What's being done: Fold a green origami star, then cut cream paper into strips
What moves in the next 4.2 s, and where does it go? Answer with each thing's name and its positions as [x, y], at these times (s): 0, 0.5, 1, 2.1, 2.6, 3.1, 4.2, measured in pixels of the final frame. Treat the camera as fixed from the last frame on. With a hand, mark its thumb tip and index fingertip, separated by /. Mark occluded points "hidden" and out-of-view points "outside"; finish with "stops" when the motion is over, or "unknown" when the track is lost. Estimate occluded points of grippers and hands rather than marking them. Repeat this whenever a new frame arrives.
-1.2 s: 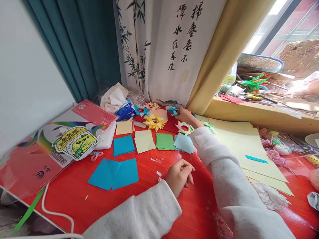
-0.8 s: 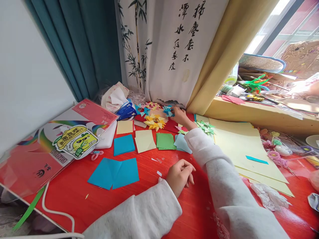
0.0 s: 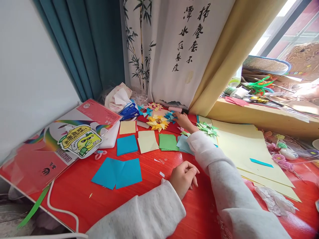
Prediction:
green origami star: [208, 130] [208, 130] [208, 130] [203, 128] [197, 129] [205, 122] hidden
right hand: [174, 118]/[172, 114] [172, 120]/[172, 114] [194, 121]/[192, 120] [207, 133]/[205, 127] [200, 134]/[199, 126] [204, 124]/[204, 120] unknown

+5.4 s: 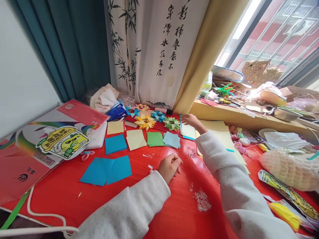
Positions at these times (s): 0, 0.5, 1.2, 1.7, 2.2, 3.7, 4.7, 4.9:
blue paper squares: [107, 170] [107, 170] [107, 170] [107, 170] [107, 170] [110, 171] [116, 166] [115, 167]
left hand: [180, 160]/[182, 163] [187, 163]/[187, 164] [180, 152]/[178, 145] [178, 145]/[175, 144] [172, 144]/[173, 146] [101, 175]/[99, 170] [120, 172]/[112, 167] [117, 171]/[110, 166]
right hand: [182, 119]/[180, 119] [210, 115]/[208, 112] [201, 181]/[200, 182] [197, 181]/[194, 182] [197, 180]/[194, 182] [195, 184]/[194, 188] [192, 184]/[187, 186] [191, 184]/[188, 186]

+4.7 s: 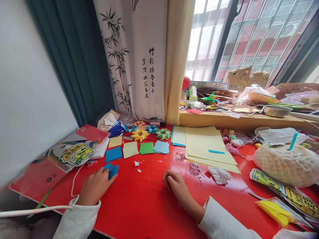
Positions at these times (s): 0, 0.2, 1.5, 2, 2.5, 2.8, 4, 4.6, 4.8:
blue paper squares: [111, 171] [111, 172] [160, 173] [167, 175] [162, 180] [162, 174] [159, 170] [116, 153] [115, 153]
left hand: [113, 174]/[108, 172] [111, 173]/[107, 171] [153, 179]/[160, 169] [167, 187]/[170, 177] [160, 180]/[164, 171] [165, 187]/[170, 179] [160, 181]/[166, 176] [112, 153]/[116, 151] [114, 156]/[116, 154]
right hand: [169, 180]/[163, 181] [168, 180]/[164, 182] [171, 168]/[164, 170] [171, 167]/[165, 170] [167, 169]/[163, 166] [172, 168]/[168, 162] [170, 169]/[166, 168] [171, 167]/[163, 167] [169, 168]/[162, 168]

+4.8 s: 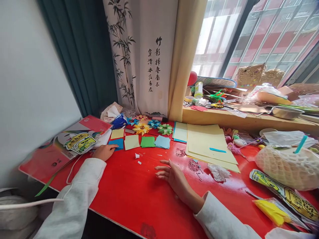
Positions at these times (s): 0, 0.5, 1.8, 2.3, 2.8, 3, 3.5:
left hand: [115, 147]/[118, 146] [120, 147]/[120, 145] [134, 143]/[132, 140] unknown
right hand: [169, 161]/[162, 161] [167, 164]/[158, 169] [161, 170]/[154, 179] unknown

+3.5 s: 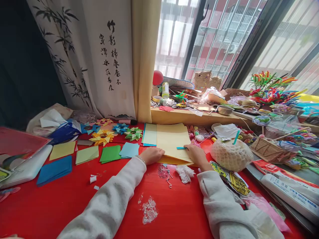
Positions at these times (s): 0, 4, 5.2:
stack of large cream paper sheets: [172, 142] [166, 142] [165, 142]
right hand: [187, 149]/[183, 147] [177, 151]/[176, 145] [188, 147]/[188, 148]

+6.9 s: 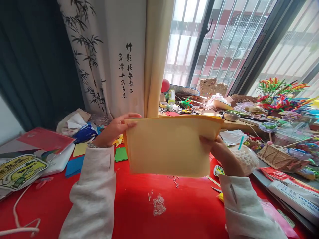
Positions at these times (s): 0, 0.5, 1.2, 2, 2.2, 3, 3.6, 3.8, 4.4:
stack of large cream paper sheets: [169, 146] [156, 152] [156, 154] [176, 137] stops
left hand: [137, 124]/[140, 117] [117, 151]/[117, 137] [126, 162]/[129, 154] [156, 140]/[155, 139] [158, 141]/[158, 141] [172, 142]/[172, 143] [173, 144]/[173, 144] stops
right hand: [200, 139]/[197, 133] [190, 150]/[187, 144] [183, 167]/[178, 165] [195, 141]/[199, 144] [196, 137]/[195, 137] [183, 140]/[182, 136] [183, 140]/[181, 136] [185, 139]/[182, 136] [187, 143]/[184, 139]

